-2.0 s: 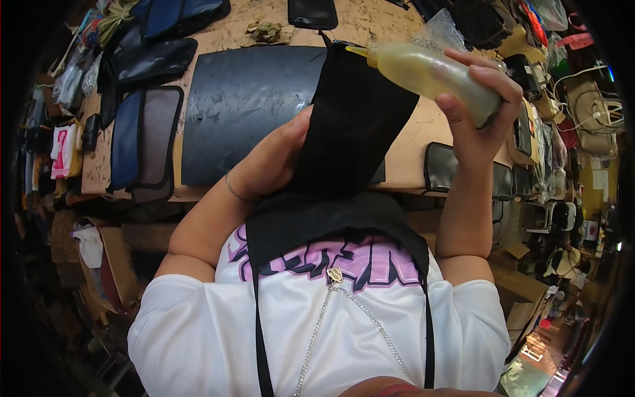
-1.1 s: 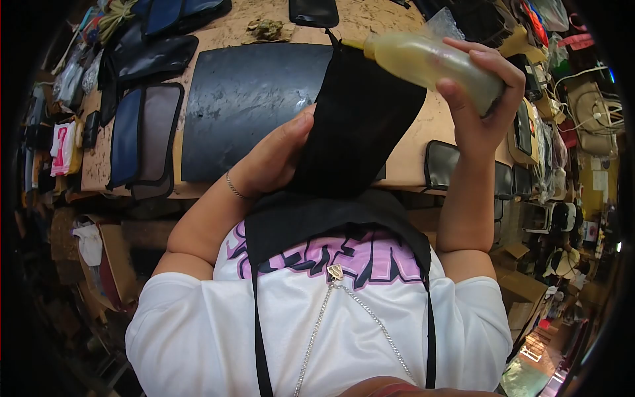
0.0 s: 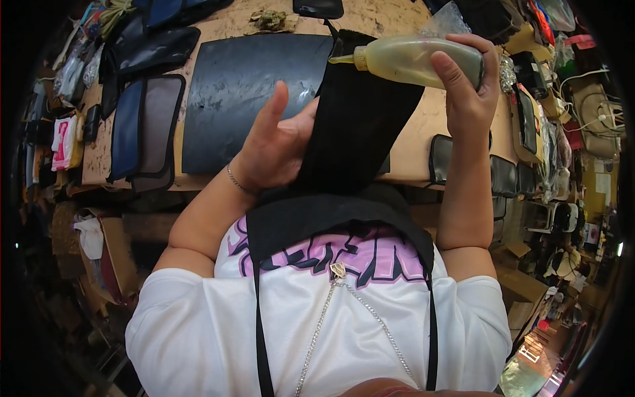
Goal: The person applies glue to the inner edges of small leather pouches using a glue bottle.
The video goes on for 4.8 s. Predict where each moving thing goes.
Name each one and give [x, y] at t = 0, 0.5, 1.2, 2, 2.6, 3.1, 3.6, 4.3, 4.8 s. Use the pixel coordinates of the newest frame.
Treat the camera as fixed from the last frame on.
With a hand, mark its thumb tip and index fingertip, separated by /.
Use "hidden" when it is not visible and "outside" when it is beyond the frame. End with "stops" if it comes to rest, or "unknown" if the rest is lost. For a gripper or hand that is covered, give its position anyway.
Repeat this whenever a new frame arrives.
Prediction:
translucent glue bottle with yellow nozzle: [417, 62] [415, 115] [422, 66] [408, 101] [511, 165] [424, 142] [406, 143] [400, 170] [475, 83]
black leather pouch: [357, 115] [352, 100] [369, 114] [368, 129] [353, 109] [369, 123] [360, 123] [358, 118] [392, 134]
left hand: [275, 75]/[359, 90] [258, 63]/[353, 81] [282, 55]/[376, 83] [282, 54]/[378, 83] [270, 53]/[359, 72] [298, 62]/[399, 93] [290, 64]/[395, 95] [281, 60]/[379, 81] [313, 74]/[399, 107]
right hand: [437, 56]/[452, 40] [460, 114]/[453, 55] [443, 60]/[450, 43] [426, 91]/[431, 68] [553, 181]/[528, 124] [448, 141]/[457, 111] [419, 135]/[430, 111] [414, 165]/[426, 132] [498, 81]/[506, 69]

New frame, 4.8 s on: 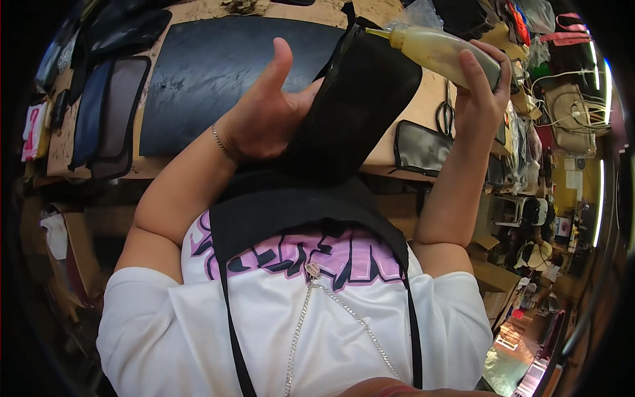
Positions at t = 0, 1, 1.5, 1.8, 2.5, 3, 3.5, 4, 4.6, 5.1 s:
translucent glue bottle with yellow nozzle: [444, 56] [400, 96] [417, 92] [407, 80] [399, 94] [387, 90] [374, 122] [370, 131] [389, 122] [353, 136]
black leather pouch: [355, 104] [349, 114] [342, 108] [345, 117] [343, 111] [336, 109] [329, 96] [322, 92] [321, 81] [321, 73]
left hand: [275, 40]/[364, 79] [272, 37]/[360, 74] [270, 47]/[351, 81] [273, 51]/[357, 86] [270, 50]/[357, 84] [261, 43]/[353, 74] [241, 38]/[346, 69] [229, 35]/[336, 57] [236, 33]/[330, 47] [231, 19]/[332, 39]
right hand: [468, 52]/[477, 44] [415, 89]/[426, 71] [434, 90]/[448, 71] [425, 76]/[437, 61] [421, 81]/[428, 59] [406, 80]/[414, 60] [382, 118]/[395, 93] [370, 139]/[388, 110] [406, 119]/[420, 98] [356, 145]/[371, 112]

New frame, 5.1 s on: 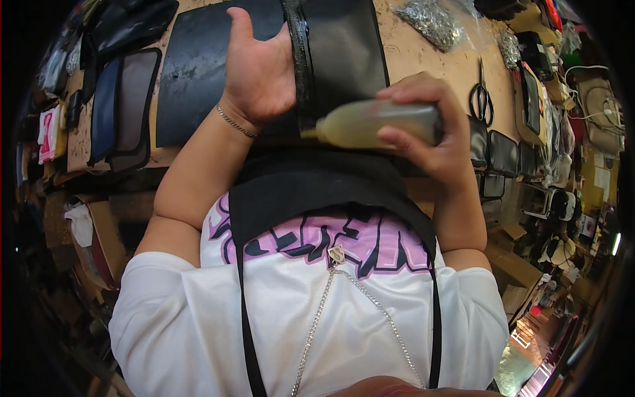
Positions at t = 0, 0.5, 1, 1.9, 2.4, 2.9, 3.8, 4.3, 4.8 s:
translucent glue bottle with yellow nozzle: [377, 125] [390, 126] [488, 78] [405, 72] stops
black leather pouch: [338, 54] [335, 52] [327, 40] [519, 204] [430, 193] [415, 184] hidden hidden hidden
navy blue leather pouch: [105, 111] [105, 111] [105, 111] [105, 111] [105, 111] [105, 111] [105, 100] [313, 90] [369, 133]
left hand: [229, 4]/[349, 15] [227, 12]/[339, 14] [210, 9]/[321, 6] [473, 97]/[469, 146] [442, 84]/[442, 115] [429, 87]/[426, 107] [113, 98]/[105, 104] [319, 133]/[331, 105] [346, 140]/[361, 123]
right hand: [380, 137]/[396, 99] [397, 136]/[416, 96] [537, 104]/[518, 81] [550, 216]/[556, 211] [443, 200]/[448, 198] [425, 195]/[441, 186] [499, 176]/[510, 182] [361, 73]/[357, 47] [397, 132]/[384, 106]

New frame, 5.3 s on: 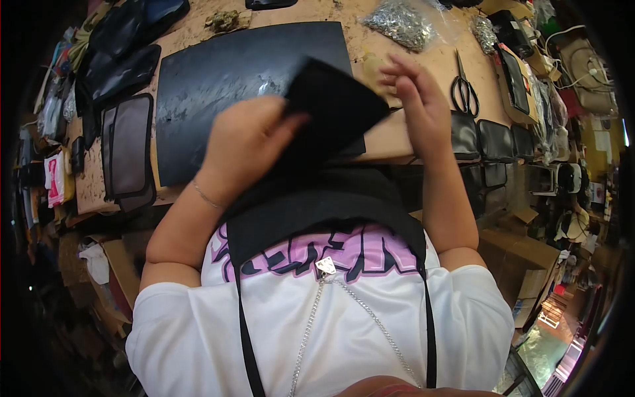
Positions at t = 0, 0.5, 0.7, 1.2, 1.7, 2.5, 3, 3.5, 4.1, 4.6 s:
translucent glue bottle with yellow nozzle: [376, 71] [415, 64] [501, 74] [527, 91] [505, 85] [479, 90] [466, 95] [450, 120] [437, 124] [422, 121]
navy blue leather pouch: [325, 117] [268, 76] [276, 85] [333, 107] [317, 84] [301, 88] [266, 98] [275, 77] [266, 78] [252, 80]
left hand: [296, 124]/[278, 119] [219, 67]/[225, 45] [219, 61]/[257, 37] [330, 173]/[336, 108] [336, 166]/[327, 101] [349, 173]/[335, 97] [343, 173]/[328, 97] [336, 165]/[315, 79] stops
right hand: [394, 82]/[390, 59] [439, 80]/[422, 58] [518, 109]/[515, 70] [541, 97]/[561, 74] [502, 74]/[545, 61] [526, 111]/[519, 55] [502, 117]/[522, 61] [488, 155]/[524, 88] [474, 173]/[509, 86] [436, 171]/[511, 103]

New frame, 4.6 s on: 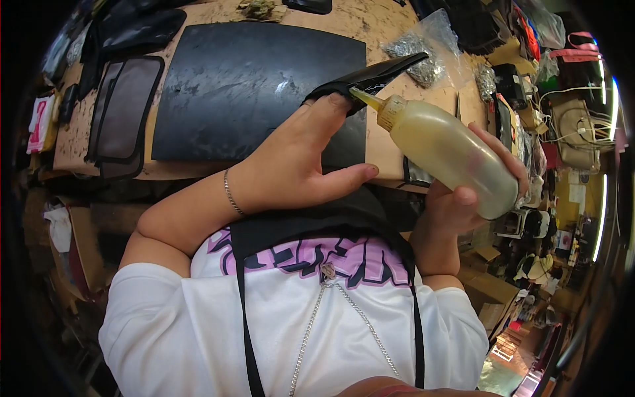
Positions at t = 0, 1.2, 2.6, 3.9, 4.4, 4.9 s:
translucent glue bottle with yellow nozzle: [446, 152] [457, 85] [449, 66] [423, 114] [411, 138] [410, 156]
navy blue leather pouch: [367, 79] [374, 126] [382, 128] [371, 132] [373, 110] [364, 106]
left hand: [368, 174]/[367, 97] [329, 42]/[391, 84] [308, 16]/[395, 73] outside/[394, 40] outside/[388, 32] outside/[371, 16]
right hand: [464, 191]/[515, 152] [454, 95]/[498, 73] [471, 56]/[481, 43] [440, 109]/[457, 83] [428, 135]/[440, 101] [422, 160]/[437, 119]

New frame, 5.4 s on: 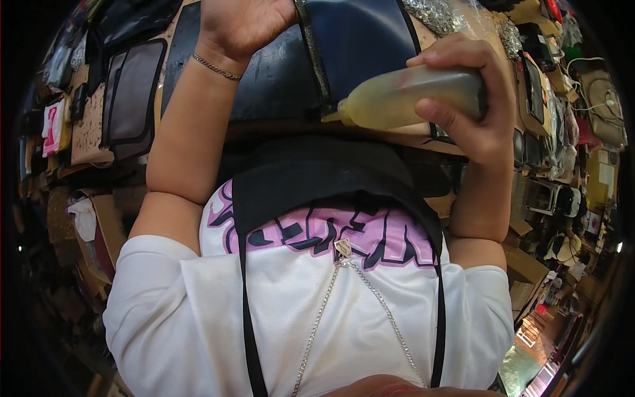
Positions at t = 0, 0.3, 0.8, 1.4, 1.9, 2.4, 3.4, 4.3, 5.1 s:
translucent glue bottle with yellow nozzle: [412, 97] [422, 59] [510, 27] outside [438, 10] [428, 60] [416, 26] [410, 69] [419, 69]
navy blue leather pouch: [359, 42] [363, 45] [355, 36] [370, 57] [363, 58] [364, 46] [357, 61] [352, 46] [332, 37]
right hand: [420, 107]/[437, 57] [439, 63]/[455, 28] [543, 40]/[548, 14] outside outside [453, 58]/[456, 10] [428, 16]/outside [418, 65]/[429, 32] [428, 71]/[442, 30]

